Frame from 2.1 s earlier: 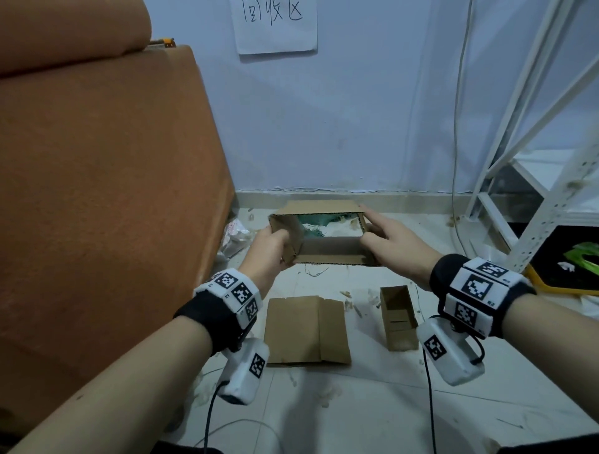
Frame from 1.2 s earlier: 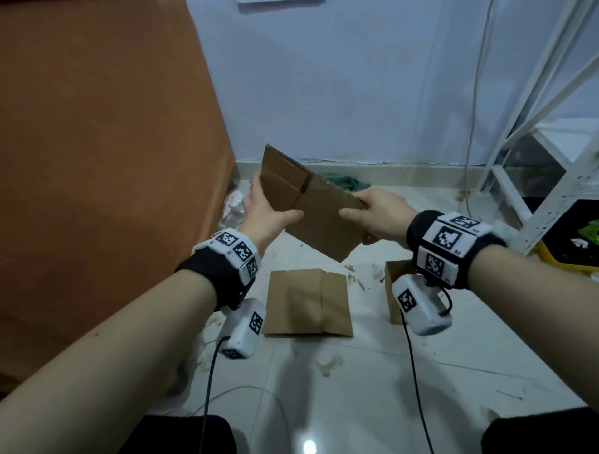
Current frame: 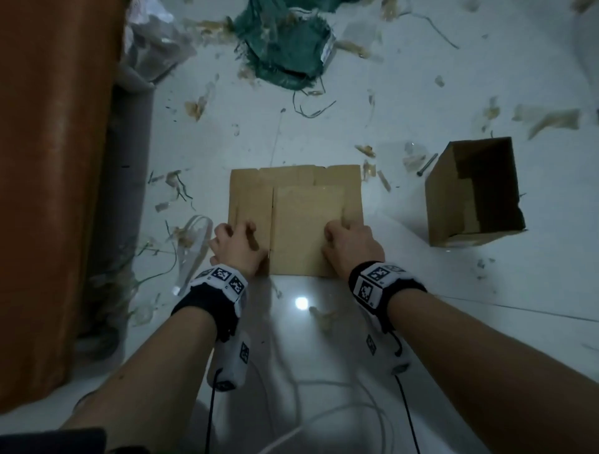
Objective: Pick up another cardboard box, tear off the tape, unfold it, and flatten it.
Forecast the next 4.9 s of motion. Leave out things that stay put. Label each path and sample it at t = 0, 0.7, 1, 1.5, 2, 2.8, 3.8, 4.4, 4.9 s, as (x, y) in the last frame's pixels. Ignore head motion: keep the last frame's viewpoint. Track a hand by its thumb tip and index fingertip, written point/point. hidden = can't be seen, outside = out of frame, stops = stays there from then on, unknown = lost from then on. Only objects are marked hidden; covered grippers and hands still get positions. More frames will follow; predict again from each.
left hand: (265, 250)/(253, 232) (305, 186)/(301, 172) (353, 176)/(350, 166) unknown
right hand: (332, 244)/(332, 238) (418, 206)/(410, 190) (448, 230)/(442, 216) unknown

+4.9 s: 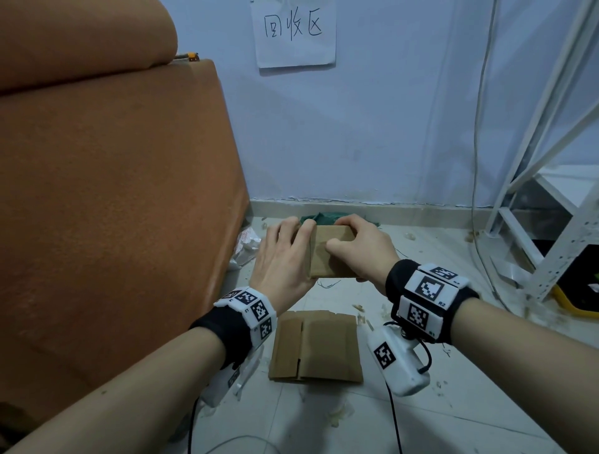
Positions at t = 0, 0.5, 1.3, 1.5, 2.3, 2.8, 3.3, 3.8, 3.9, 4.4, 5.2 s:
brown cardboard box: (323, 251) (321, 250) (327, 252) (323, 251) (320, 254) (317, 258) (318, 259) (318, 253) (317, 254) (317, 254) (311, 250)
strip of clear tape: hidden hidden hidden hidden (334, 254) (329, 261) (333, 257) (334, 248) (331, 247) (335, 245) (337, 237)
left hand: (317, 274)/(309, 227) (315, 273)/(308, 226) (314, 271)/(311, 229) (313, 272)/(305, 226) (310, 273)/(304, 230) (297, 277)/(296, 231) (301, 280)/(297, 231) (304, 275)/(296, 228) (300, 276)/(294, 227) (302, 276)/(294, 227) (297, 275)/(287, 225)
right hand: (329, 240)/(331, 223) (323, 243)/(327, 221) (312, 245)/(336, 222) (321, 240)/(333, 221) (313, 263)/(337, 224) (330, 247)/(325, 232) (327, 255)/(328, 235) (315, 255)/(334, 224) (321, 252)/(330, 226) (323, 246)/(335, 225) (328, 239)/(350, 246)

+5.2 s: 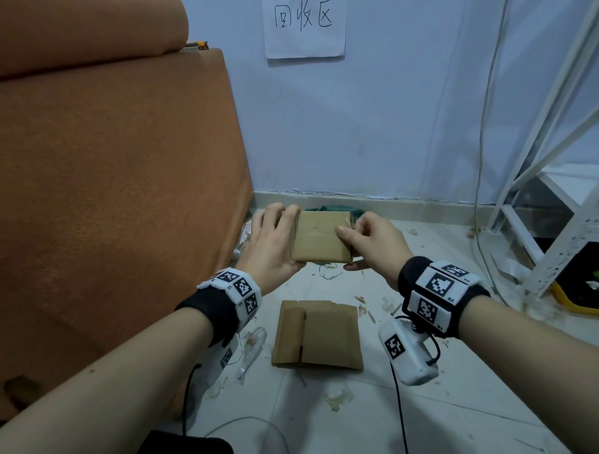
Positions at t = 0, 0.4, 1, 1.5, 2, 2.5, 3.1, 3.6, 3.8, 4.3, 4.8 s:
brown cardboard box: (320, 237) (322, 237) (321, 242) (321, 245) (319, 246) (333, 255) (331, 253) (332, 258) (330, 261) (331, 252) (331, 249)
strip of clear tape: (346, 225) (350, 228) (340, 230) (329, 239) (328, 243) (337, 238) (342, 240) (341, 241) (341, 241) (351, 234) (345, 234)
left hand: (306, 261)/(298, 212) (307, 262)/(298, 212) (317, 269)/(300, 209) (329, 272)/(318, 212) (327, 274)/(321, 214) (340, 249)/(327, 216) (319, 240)/(326, 218) (330, 241)/(326, 221) (325, 240)/(337, 215) (332, 278)/(330, 223) (331, 275)/(330, 221)
right hand: (337, 227)/(358, 234) (348, 224)/(356, 236) (343, 217)/(337, 229) (330, 231)/(331, 238) (333, 234)/(330, 241) (345, 232)/(340, 238) (348, 229)/(345, 238) (347, 235)/(344, 238) (348, 232)/(347, 237) (340, 231)/(352, 231) (348, 224)/(352, 227)

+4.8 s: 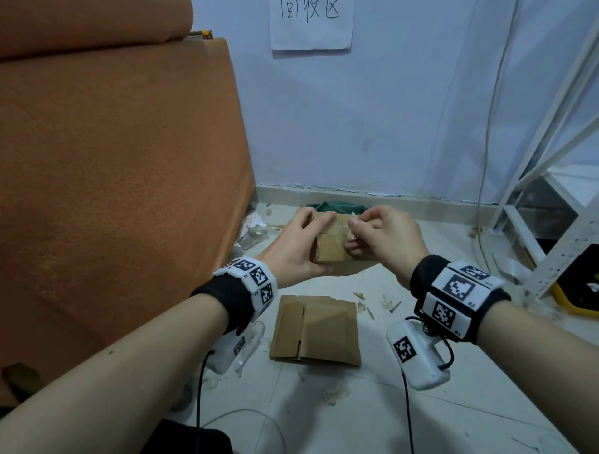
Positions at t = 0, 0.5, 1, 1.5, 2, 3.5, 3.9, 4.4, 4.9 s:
brown cardboard box: (333, 243) (331, 244) (343, 245) (338, 242) (333, 240) (332, 241) (326, 240) (332, 236) (320, 226)
strip of clear tape: (348, 229) (344, 233) (349, 232) (347, 235) (346, 233) (360, 232) (360, 237) (368, 220) (365, 215)
left hand: (332, 270)/(333, 215) (329, 271)/(330, 217) (335, 273)/(340, 219) (323, 270)/(324, 208) (312, 268)/(318, 209) (312, 269)/(316, 212) (305, 268)/(309, 211) (309, 266)/(312, 208) (300, 259)/(296, 202)
right hand: (351, 219)/(355, 222) (353, 218)/(342, 233) (334, 230)/(376, 208) (348, 226)/(357, 212) (354, 209)/(351, 210) (353, 226)/(351, 212) (364, 231)/(346, 214) (352, 223)/(372, 217) (369, 209)/(368, 218)

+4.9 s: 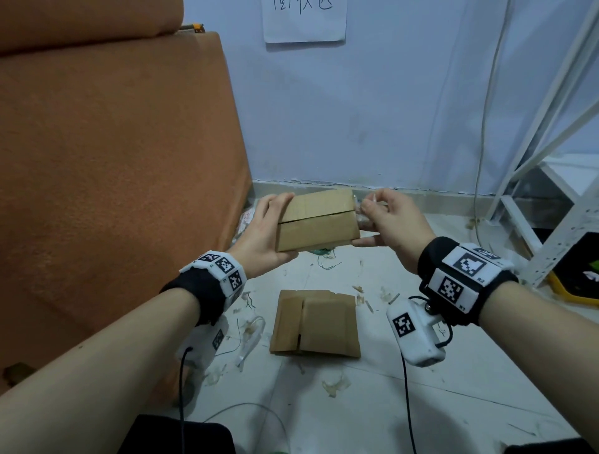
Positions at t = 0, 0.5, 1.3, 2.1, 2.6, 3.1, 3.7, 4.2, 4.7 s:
brown cardboard box: (316, 220) (316, 226) (332, 226) (328, 226) (331, 230) (331, 233) (329, 233) stops
strip of clear tape: (360, 208) (338, 217) (323, 217) (329, 216) (340, 217) (345, 213) (351, 212) (354, 209) (366, 205)
left hand: (297, 253)/(292, 196) (308, 257)/(298, 190) (320, 259)/(316, 200) (313, 256)/(307, 200) (316, 260)/(307, 202) (314, 263)/(308, 204) (311, 262)/(305, 204) (308, 259)/(300, 202) (308, 260)/(297, 202)
right hand: (364, 202)/(364, 210) (336, 206)/(336, 209) (339, 209)/(354, 194) (334, 202)/(340, 200) (346, 211)/(350, 205) (335, 218)/(354, 211) (336, 219)/(351, 207) (353, 201)/(353, 203) (372, 200)/(361, 207)

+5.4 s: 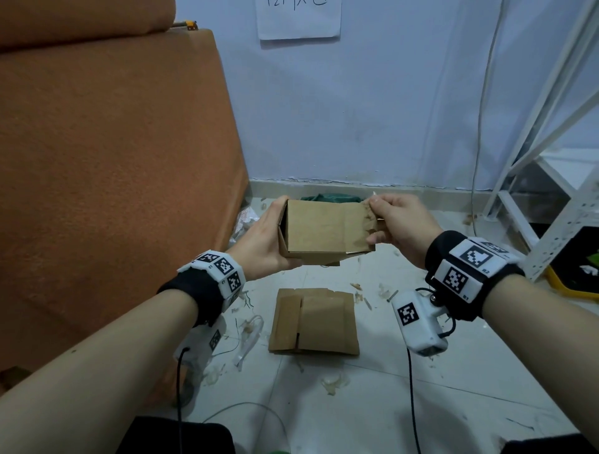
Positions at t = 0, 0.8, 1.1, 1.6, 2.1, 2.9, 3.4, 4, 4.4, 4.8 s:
brown cardboard box: (326, 230) (323, 261) (322, 268) (314, 244) (315, 222) (337, 223) (315, 226) (326, 215) (339, 204) (356, 191)
strip of clear tape: (374, 200) (372, 215) hidden hidden hidden hidden hidden hidden hidden hidden
left hand: (305, 262)/(294, 202) (304, 290)/(306, 227) (302, 297)/(313, 230) (319, 271)/(315, 205) (298, 196)/(269, 180) (335, 240)/(310, 206) (306, 232)/(289, 222) (281, 221)/(289, 216) (292, 224)/(309, 209) (343, 237)/(335, 202)
right hand: (371, 198)/(359, 211) (378, 208)/(375, 218) (360, 223)/(376, 189) (310, 275)/(322, 205) (323, 243)/(348, 189) (348, 233)/(370, 202) (337, 227)/(353, 190) (373, 210)/(361, 205) (369, 188)/(361, 178) (415, 148)/(366, 167)

